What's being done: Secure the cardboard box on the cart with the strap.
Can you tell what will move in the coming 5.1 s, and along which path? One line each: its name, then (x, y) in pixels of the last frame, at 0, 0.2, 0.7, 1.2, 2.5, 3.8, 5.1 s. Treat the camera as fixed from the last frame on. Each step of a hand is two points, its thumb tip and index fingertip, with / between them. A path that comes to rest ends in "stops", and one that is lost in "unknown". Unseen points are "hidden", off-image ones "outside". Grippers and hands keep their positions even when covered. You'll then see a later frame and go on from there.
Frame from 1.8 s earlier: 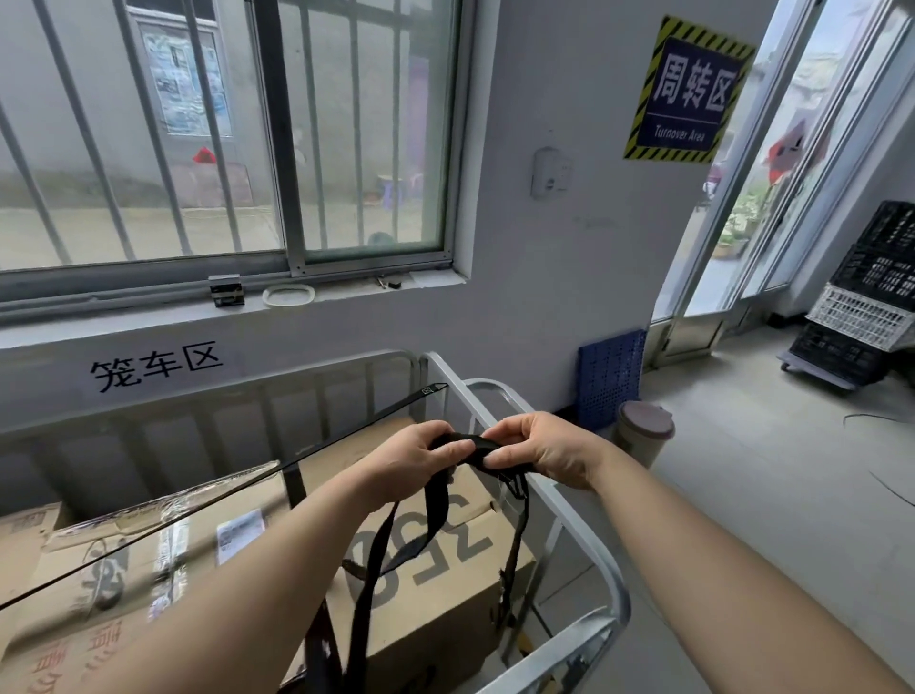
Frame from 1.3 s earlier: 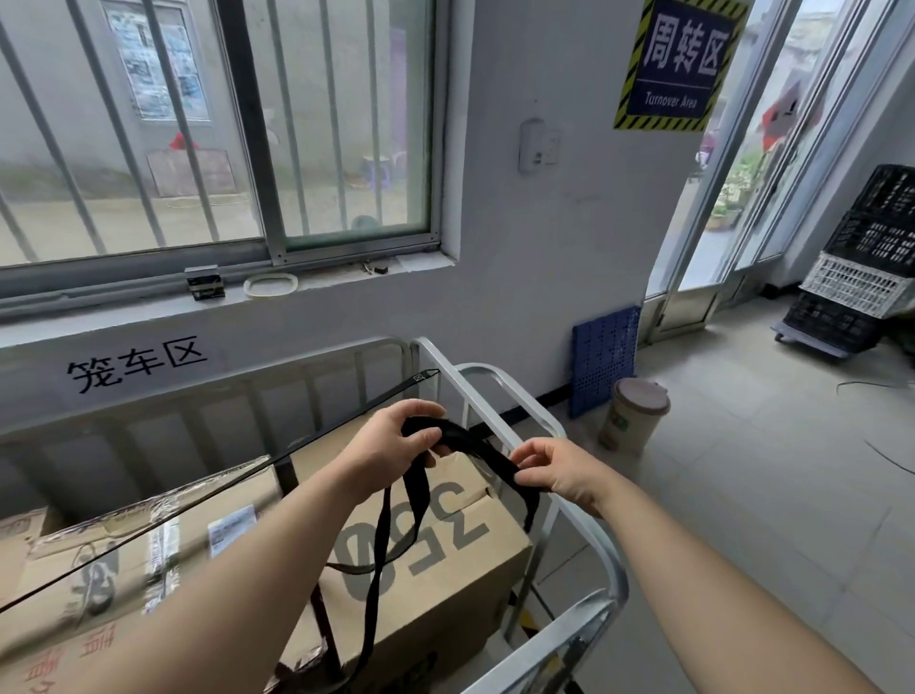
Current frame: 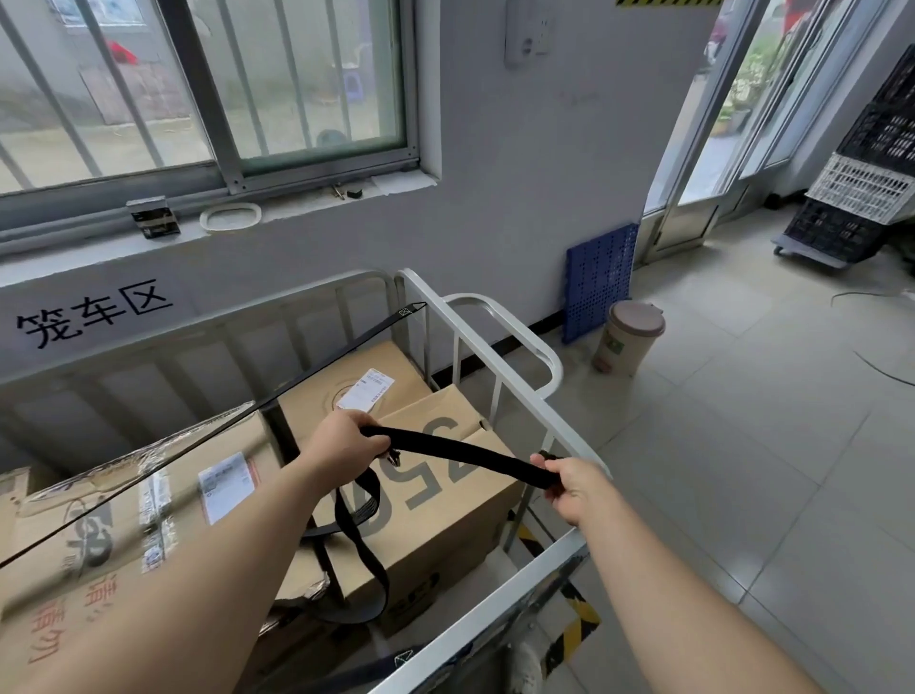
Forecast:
black strap with metal hooks: (407, 441) (413, 442) (418, 439) (407, 436) (106, 488) outside outside
left hand: (385, 439)/(390, 444) (392, 438)/(396, 442) (397, 428)/(399, 434) (389, 425)/(390, 431) (48, 506)/(40, 525) outside outside
right hand: (540, 470)/(537, 463) (543, 479)/(537, 472) (547, 479)/(535, 469) (532, 451)/(526, 458) (195, 459)/(176, 467) outside outside

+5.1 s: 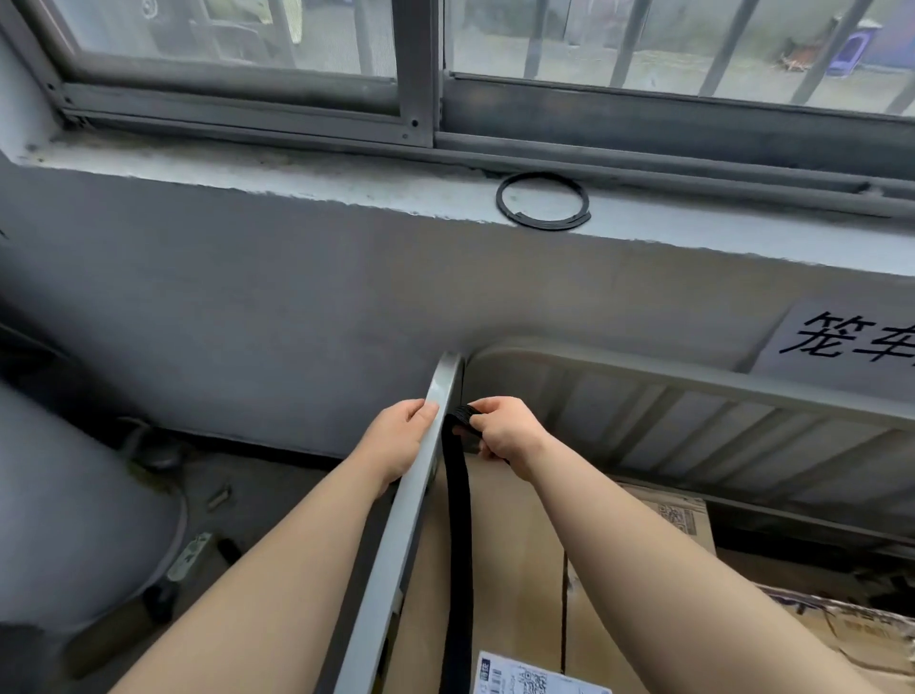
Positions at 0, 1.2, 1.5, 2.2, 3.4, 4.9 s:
black strap with metal hooks: (456, 436) (448, 450) (454, 452) (461, 468) (542, 618) outside
left hand: (435, 400)/(442, 413) (445, 391)/(443, 425) (447, 393)/(416, 431) (364, 496)/(380, 510) (434, 571)/(414, 550) outside
right hand: (483, 428)/(456, 423) (458, 422)/(460, 410) (461, 436)/(467, 427) (494, 532)/(457, 526) (641, 661)/(635, 677) outside

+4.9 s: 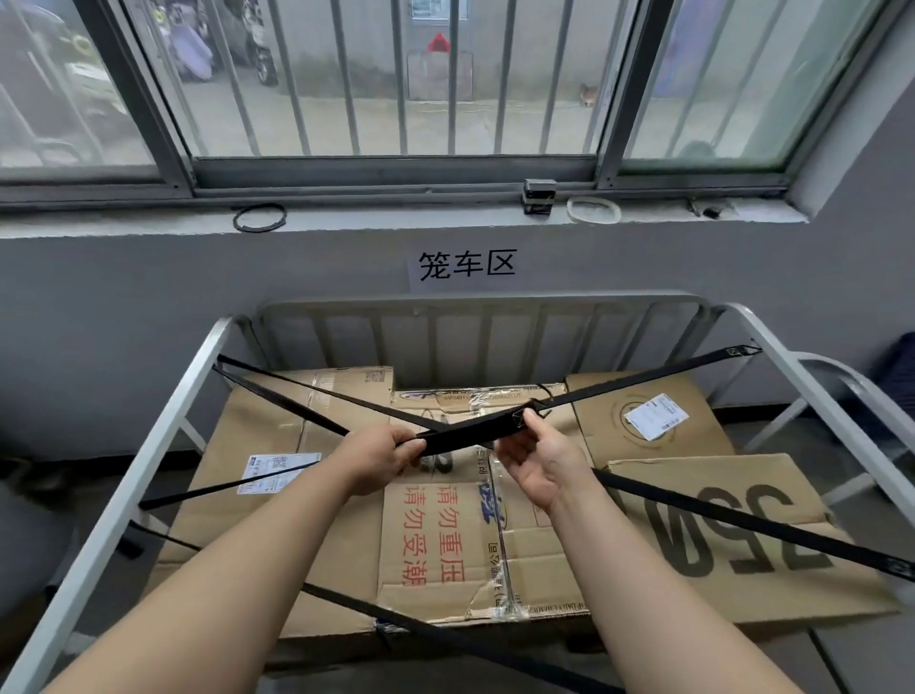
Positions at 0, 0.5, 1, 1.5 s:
black strap with metal hooks: (455, 435) (530, 382) (584, 351) (603, 339)
left hand: (423, 441)/(415, 465) (514, 385)/(512, 383) (569, 346)/(567, 352) (594, 331)/(599, 338)
right hand: (520, 413)/(508, 419) (663, 375)/(665, 382) (672, 340)/(669, 347) (666, 327)/(665, 330)

